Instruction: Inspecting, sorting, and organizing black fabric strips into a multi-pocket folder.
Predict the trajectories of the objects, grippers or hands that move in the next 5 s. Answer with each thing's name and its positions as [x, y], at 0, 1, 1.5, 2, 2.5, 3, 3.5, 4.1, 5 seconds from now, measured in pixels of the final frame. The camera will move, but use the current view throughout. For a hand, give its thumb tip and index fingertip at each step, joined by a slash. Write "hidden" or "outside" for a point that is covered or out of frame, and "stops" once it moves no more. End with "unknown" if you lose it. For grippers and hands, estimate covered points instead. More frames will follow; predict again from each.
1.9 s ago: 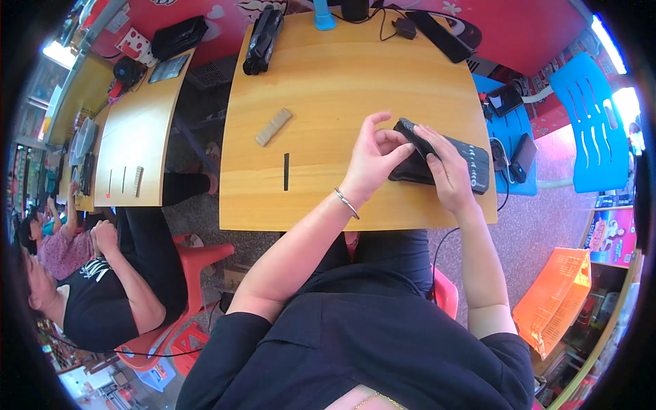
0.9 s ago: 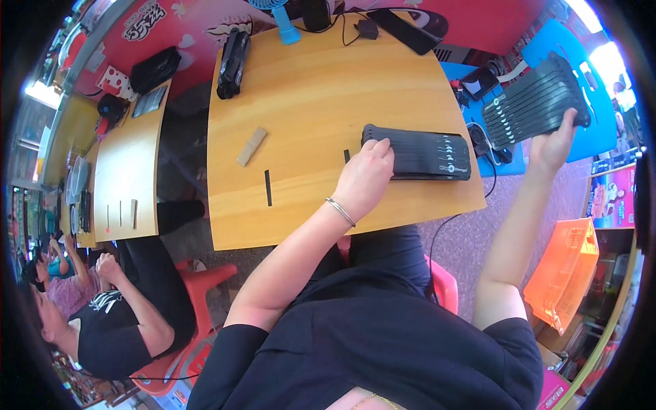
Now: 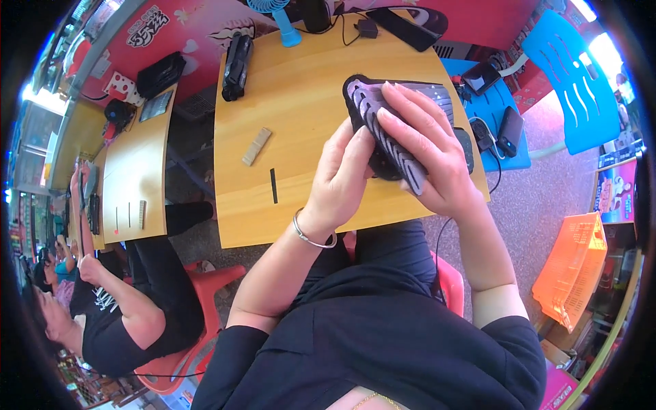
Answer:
stack of black multi-pocket sheets: [459, 152] [459, 152] [459, 152] [459, 152] [459, 152] [459, 152] [459, 152] [459, 152] [422, 147]
black multi-pocket sheet with white print: [402, 118] [544, 150] [536, 148] [394, 179] [424, 138] [419, 143] stops
black multi-pocket sheet with white print: [377, 143] [328, 196] [336, 193] stops
left hand: [358, 124]/[383, 103] [286, 183]/[295, 171] [295, 173]/[287, 156] [363, 161]/[382, 148] [379, 108]/[387, 110] [377, 129]/[376, 126] [380, 134]/[366, 113] [381, 137]/[368, 118] [382, 149]/[357, 124]
right hand: [398, 158]/[379, 111] [601, 162]/[588, 137] [582, 154]/[571, 131] [403, 223]/[403, 150] [479, 134]/[481, 112] [464, 137]/[475, 117] [465, 137]/[475, 120] [463, 138]/[472, 125] [463, 156]/[469, 142]

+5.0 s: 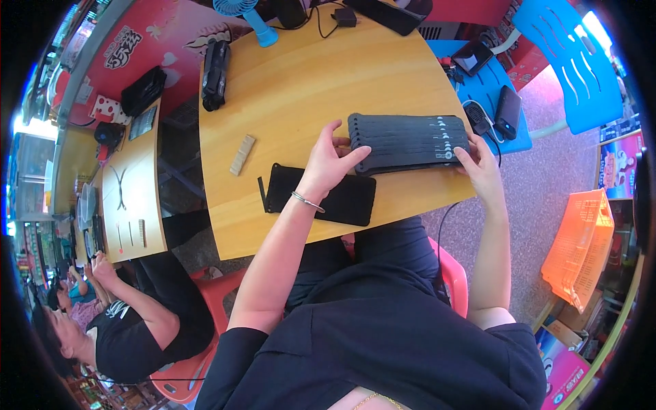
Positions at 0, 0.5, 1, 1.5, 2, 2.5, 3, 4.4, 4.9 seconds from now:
stack of black multi-pocket sheets: [408, 147] [405, 124] [392, 67] stops
black multi-pocket sheet with white print: [408, 140] [405, 120] [392, 63] stops
black multi-pocket sheet with white print: [328, 197] [328, 197] [328, 197] [328, 129] [307, 214] [318, 212] [341, 215] [350, 201] [350, 196]
left hand: [370, 146]/[342, 121] [367, 130]/[344, 106] [350, 79]/[326, 65] [331, 119]/[322, 105] [282, 221]/[279, 211] [299, 238]/[292, 231] [275, 216]/[249, 193] [280, 214]/[277, 198] [286, 214]/[279, 195]
right hand: [459, 146]/[465, 129] [458, 122]/[463, 103] [432, 70]/[448, 51] [379, 88]/[371, 60] [372, 94]/[374, 58] [369, 161]/[343, 154] [356, 197]/[342, 185] [405, 211]/[392, 169] [410, 174]/[397, 154]

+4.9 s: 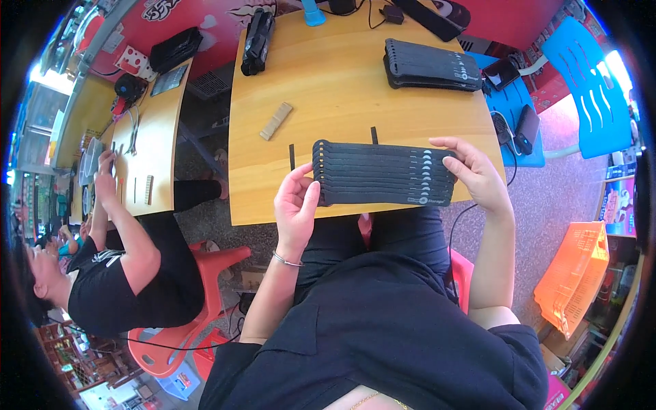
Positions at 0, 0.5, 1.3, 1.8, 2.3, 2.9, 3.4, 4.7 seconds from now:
black multi-pocket sheet with white print: [383, 174] [385, 172] [392, 167] [415, 154] [442, 97] [447, 29] [441, 50] [437, 55]
left hand: [320, 180]/[315, 161] [324, 182]/[324, 163] [333, 174]/[336, 159] [356, 153]/[359, 142] [387, 96]/[390, 87] [386, 35]/[390, 23] [391, 43]/[393, 34] [391, 50]/[392, 45]
right hand: [447, 159]/[436, 140] [448, 146]/[437, 135] [453, 143]/[444, 133] [466, 158]/[462, 135] [490, 99]/[488, 91] [492, 57]/[495, 48] [472, 74]/[479, 61] [462, 82]/[469, 65]

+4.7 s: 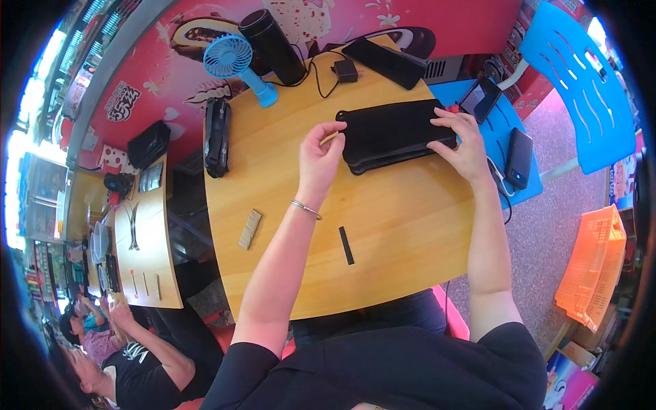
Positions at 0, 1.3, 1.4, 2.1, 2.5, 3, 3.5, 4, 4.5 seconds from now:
bundle of black fabric strips: [217, 137] [217, 137] [217, 137] [217, 137] [220, 140] [227, 134] [229, 178] [307, 275] [306, 288]
left hand: [345, 133]/[346, 125] [349, 134]/[334, 114] [344, 135]/[329, 119] [267, 145]/[266, 142] [210, 147]/[206, 147] [227, 136]/[222, 141] [218, 183]/[224, 188] [290, 290]/[292, 286] [311, 337]/[300, 262]
right hand: [435, 144]/[440, 121] [448, 131]/[449, 112] [447, 129]/[450, 109] [424, 191]/[424, 191] [378, 256]/[381, 252] [381, 253]/[382, 249] [380, 252]/[381, 248] [343, 267]/[339, 231] [299, 296]/[315, 230]

